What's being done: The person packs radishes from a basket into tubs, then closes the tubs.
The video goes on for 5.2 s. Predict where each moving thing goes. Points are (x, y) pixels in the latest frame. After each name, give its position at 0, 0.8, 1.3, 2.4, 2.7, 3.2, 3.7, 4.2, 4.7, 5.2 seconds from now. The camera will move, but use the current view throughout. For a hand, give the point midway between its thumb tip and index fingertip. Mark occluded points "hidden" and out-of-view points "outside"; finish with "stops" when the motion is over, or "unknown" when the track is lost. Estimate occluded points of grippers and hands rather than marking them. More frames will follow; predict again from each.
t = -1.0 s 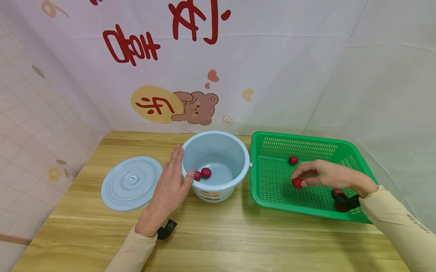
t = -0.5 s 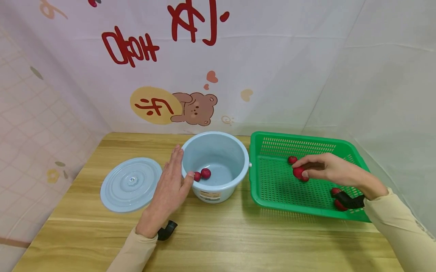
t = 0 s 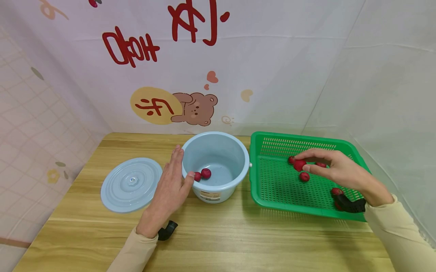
red radish: (300, 165) (286, 156) (270, 154) (228, 163) (223, 164) (221, 167) (222, 169) stops
right hand: (302, 164) (290, 158) (274, 156) (228, 166) (223, 167) (218, 168) (231, 169) (275, 160) (298, 147) (303, 145)

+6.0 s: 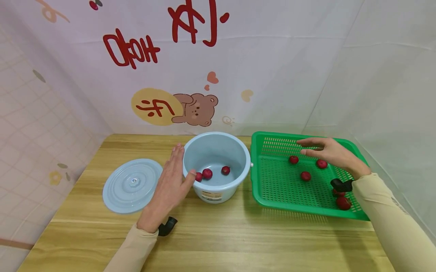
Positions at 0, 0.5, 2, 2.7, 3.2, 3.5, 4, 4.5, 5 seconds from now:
red radish: (294, 159) (294, 159) (294, 161) (293, 163) (294, 160) (295, 157) (296, 149) (298, 144) (293, 144)
right hand: (302, 147) (300, 152) (295, 161) (294, 164) (295, 161) (297, 157) (299, 150) (299, 144) (296, 144)

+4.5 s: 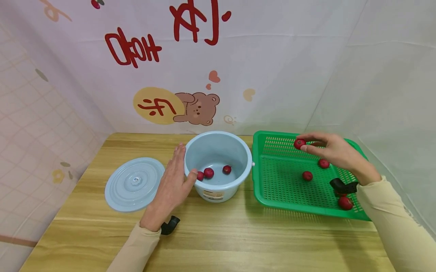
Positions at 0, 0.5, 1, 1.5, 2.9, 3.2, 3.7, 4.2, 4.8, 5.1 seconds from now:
red radish: (300, 144) (295, 143) (287, 149) (268, 156) (216, 181) (216, 181) (216, 181) hidden hidden hidden
right hand: (301, 144) (298, 144) (290, 150) (272, 157) (229, 170) (248, 171) (292, 160) (307, 154) (313, 151) (313, 152)

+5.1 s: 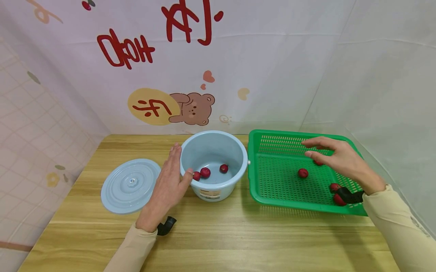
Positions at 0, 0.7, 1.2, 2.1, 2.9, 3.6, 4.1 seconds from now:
red radish: (302, 173) (302, 173) (302, 173) (302, 173) (302, 170) (306, 157) (310, 151)
right hand: (307, 150) (306, 155) (306, 161) (303, 171) (303, 171) (308, 156) (313, 150)

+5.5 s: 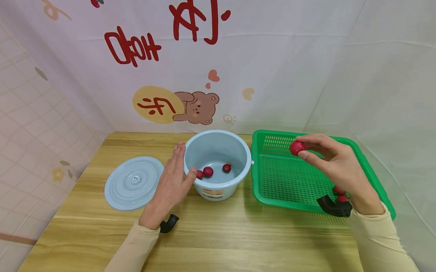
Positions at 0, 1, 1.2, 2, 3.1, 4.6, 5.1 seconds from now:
red radish: (297, 148) (271, 149) (267, 150) (246, 154) (227, 163) (232, 178) (232, 178)
right hand: (302, 149) (274, 151) (269, 152) (248, 156) (226, 166) (301, 168) (328, 171)

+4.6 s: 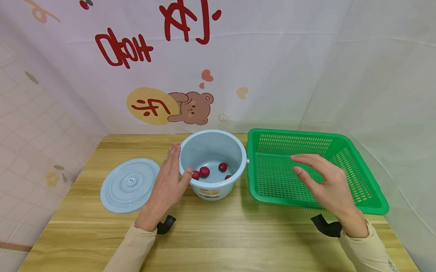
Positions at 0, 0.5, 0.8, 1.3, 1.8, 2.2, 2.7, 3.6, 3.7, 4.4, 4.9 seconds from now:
red radish: (333, 187) (333, 187) (333, 187) (333, 187) (332, 186) (331, 186) (331, 185) (305, 199) (305, 199) (305, 199) (301, 198)
right hand: (294, 165) (321, 168) (330, 169) (328, 174) (325, 177) (322, 178) (324, 175) (319, 183) (318, 185) (303, 192) (300, 196)

